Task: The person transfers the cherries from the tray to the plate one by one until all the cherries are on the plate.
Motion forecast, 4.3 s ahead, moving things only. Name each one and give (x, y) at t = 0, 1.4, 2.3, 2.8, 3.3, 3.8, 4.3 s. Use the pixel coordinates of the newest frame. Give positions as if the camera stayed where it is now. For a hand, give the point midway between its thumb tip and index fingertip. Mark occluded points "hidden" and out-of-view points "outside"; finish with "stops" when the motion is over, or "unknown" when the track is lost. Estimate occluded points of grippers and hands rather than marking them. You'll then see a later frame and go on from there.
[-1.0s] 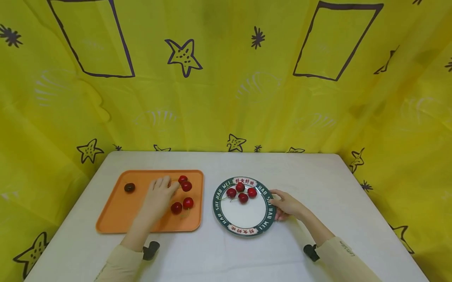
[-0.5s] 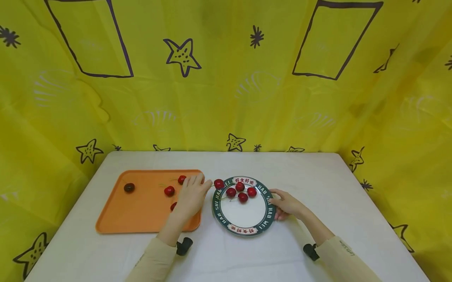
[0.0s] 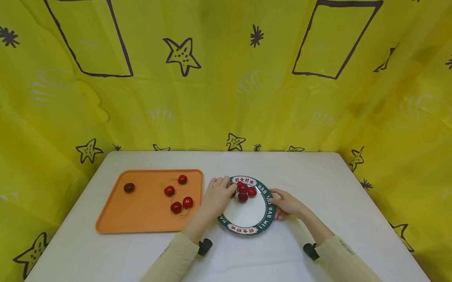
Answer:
red cherry: (242, 188) (259, 201) stops
left hand: (236, 191) (254, 203) (233, 196) (197, 193) (172, 199) (170, 208) (169, 214)

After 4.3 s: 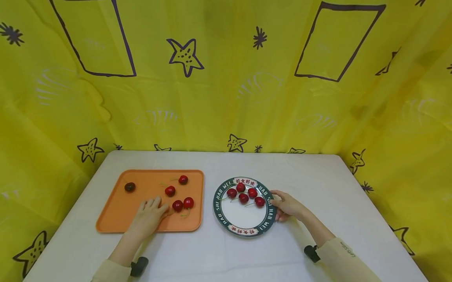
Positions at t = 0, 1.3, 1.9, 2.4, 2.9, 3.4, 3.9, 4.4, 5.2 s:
red cherry: (177, 206) (205, 188) (231, 194) (235, 204) stops
left hand: (170, 214) (196, 197) (223, 201) (230, 207) (227, 205) (223, 200) (200, 202) (185, 208) (179, 215)

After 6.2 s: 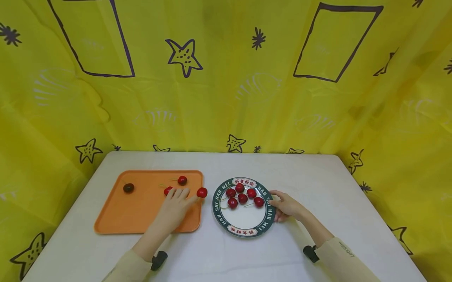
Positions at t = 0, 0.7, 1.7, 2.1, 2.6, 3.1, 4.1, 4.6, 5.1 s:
red cherry: (202, 193) (235, 192) (253, 211) (253, 210) (252, 210) (243, 210) stops
left hand: (196, 203) (226, 200) (246, 217) (245, 216) (241, 212) (233, 203) (170, 187) (162, 187) (162, 191)

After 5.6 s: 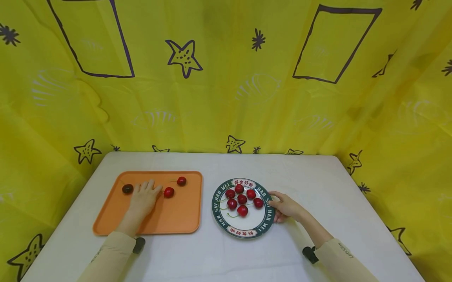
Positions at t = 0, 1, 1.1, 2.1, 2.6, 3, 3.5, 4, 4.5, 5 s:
red cherry: (169, 192) (204, 184) (214, 185) (253, 204) (256, 210) stops
left hand: (161, 191) (198, 186) (207, 187) (248, 207) (253, 211) (251, 216) (251, 214) (237, 197) (210, 182) (188, 178)

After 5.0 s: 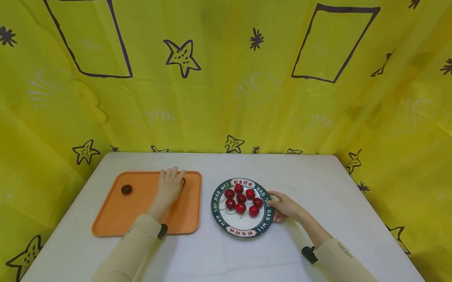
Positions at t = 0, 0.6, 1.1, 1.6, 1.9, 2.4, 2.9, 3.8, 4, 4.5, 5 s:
red cherry: (183, 182) (183, 182) (183, 182) (181, 180) (185, 175) (204, 174) (221, 185) (234, 213) (233, 215) stops
left hand: (187, 178) (177, 181) (177, 183) (176, 182) (181, 178) (199, 179) (215, 189) (228, 217) (228, 218) (226, 217) (218, 209)

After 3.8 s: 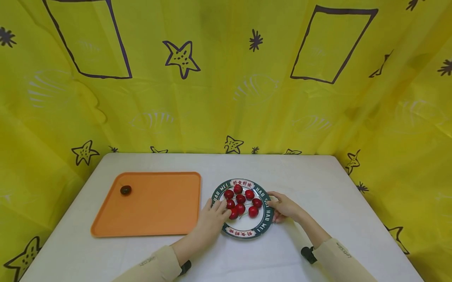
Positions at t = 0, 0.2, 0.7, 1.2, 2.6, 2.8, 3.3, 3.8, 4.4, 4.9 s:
dark maroon cherry: (126, 190) (126, 190) (126, 190) (126, 190) (126, 190) (126, 190) (126, 190) (126, 190) (126, 189) (136, 178)
left hand: (227, 217) (227, 219) (225, 218) (217, 209) (129, 189) (124, 188) (121, 187) (120, 190) (119, 193) (132, 184)

